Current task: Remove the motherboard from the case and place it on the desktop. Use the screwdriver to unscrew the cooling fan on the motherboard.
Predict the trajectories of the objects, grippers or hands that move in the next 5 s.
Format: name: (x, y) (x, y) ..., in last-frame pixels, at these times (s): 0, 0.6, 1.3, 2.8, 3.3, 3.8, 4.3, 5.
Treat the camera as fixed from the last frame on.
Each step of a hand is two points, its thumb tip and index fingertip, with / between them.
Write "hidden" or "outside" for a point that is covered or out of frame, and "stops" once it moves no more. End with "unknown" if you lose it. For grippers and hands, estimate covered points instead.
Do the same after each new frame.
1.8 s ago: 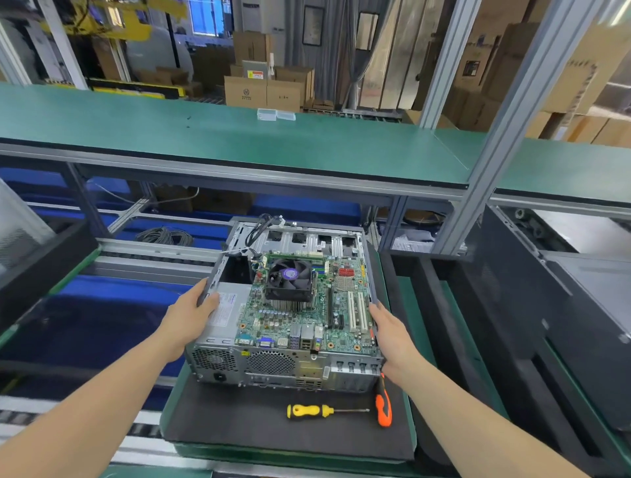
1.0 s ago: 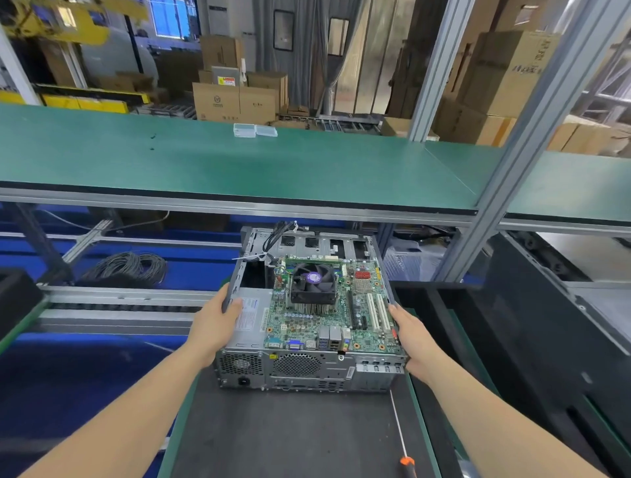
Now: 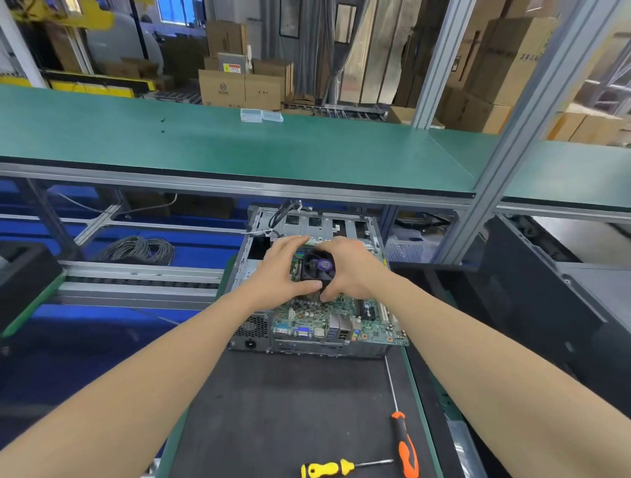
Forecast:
green motherboard with cooling fan: (335, 306) (323, 414) (198, 470) (292, 434) stops
yellow-handled screwdriver: (335, 468) (335, 468) (321, 471) (402, 398) (349, 393) (315, 388) stops
left hand: (321, 282)/(307, 235) (290, 337)/(253, 298) (157, 438)/(144, 389) (266, 399)/(247, 371) (282, 394)/(271, 352) (308, 443)/(296, 398) (307, 439)/(294, 399) (307, 439)/(302, 396)
right hand: (319, 302)/(317, 252) (293, 407)/(288, 317) outside/(327, 461) (394, 427)/(380, 416) (336, 398)/(349, 414) (322, 385)/(335, 390) (314, 385)/(328, 388) (318, 386)/(331, 384)

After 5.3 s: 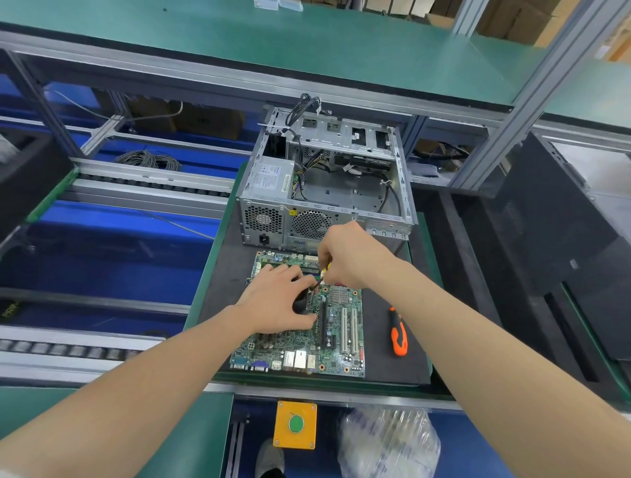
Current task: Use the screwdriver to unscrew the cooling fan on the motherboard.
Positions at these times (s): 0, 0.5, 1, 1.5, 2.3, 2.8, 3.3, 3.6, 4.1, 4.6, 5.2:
left hand: (318, 315)/(313, 284) (321, 281)/(318, 287) (321, 280)/(325, 281) (317, 282)/(318, 284) (321, 281)/(320, 287) (320, 283)/(319, 294) (323, 283)/(321, 289) (323, 283)/(321, 290) (324, 283)/(306, 294) (322, 284)/(317, 289) (318, 281)/(304, 293)
right hand: (326, 274)/(325, 270) (322, 247)/(339, 255) (325, 257)/(327, 254) (318, 270)/(318, 267) (316, 258)/(308, 256) (302, 261)/(335, 258) (324, 263)/(344, 257) (325, 261)/(315, 269) (322, 261)/(343, 277) (324, 268)/(320, 273) (311, 260)/(327, 277)

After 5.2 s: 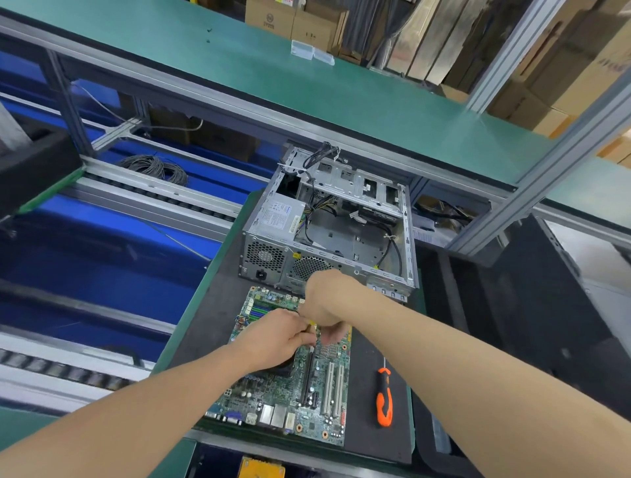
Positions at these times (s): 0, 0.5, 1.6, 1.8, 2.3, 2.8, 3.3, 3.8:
yellow-handled screwdriver: (311, 320) hidden hidden (314, 320) (311, 321) (309, 318) (337, 326) hidden
left hand: (311, 331)/(295, 343) (315, 333)/(307, 337) (309, 331)/(313, 335) (309, 328)/(311, 335) (277, 323)/(303, 324) (288, 323)/(305, 332) (292, 327)/(295, 326) (248, 322)/(256, 322)
right hand: (309, 311)/(322, 332) (320, 316)/(311, 323) (319, 316)/(314, 315) (313, 310)/(317, 302) (309, 311)/(316, 308) (310, 315)/(312, 309) (323, 332)/(347, 331) (255, 317)/(258, 323)

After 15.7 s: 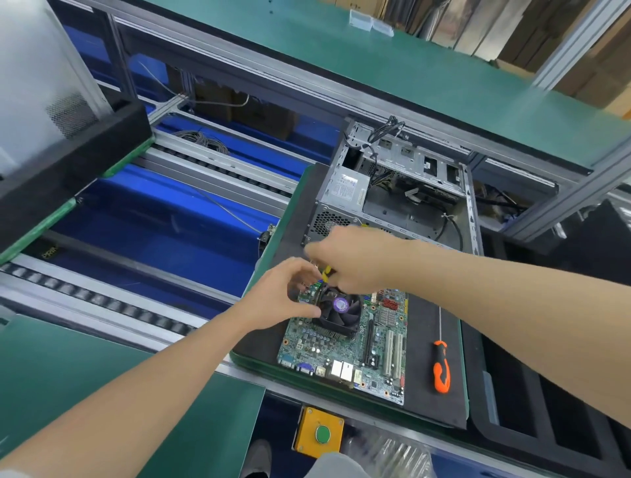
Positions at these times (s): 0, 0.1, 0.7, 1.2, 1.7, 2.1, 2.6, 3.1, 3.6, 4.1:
yellow-handled screwdriver: (327, 270) (346, 252) (343, 256) (340, 259) (341, 257) (335, 258) (331, 261) (330, 261) (328, 268) (320, 266)
left hand: (321, 313)/(321, 278) (321, 332)/(318, 272) (323, 332)/(315, 289) (323, 328)/(316, 285) (323, 328)/(319, 285) (321, 328)/(317, 284) (323, 324)/(321, 281) (324, 275)/(333, 277) (327, 279)/(335, 272) (324, 279)/(322, 277)
right hand: (335, 271)/(326, 264) (346, 256)/(346, 245) (345, 260)/(342, 254) (344, 261)/(344, 256) (343, 262)/(345, 257) (342, 259)/(335, 254) (338, 262)/(335, 254) (308, 234)/(340, 247) (318, 251)/(344, 257) (315, 262)/(311, 262)

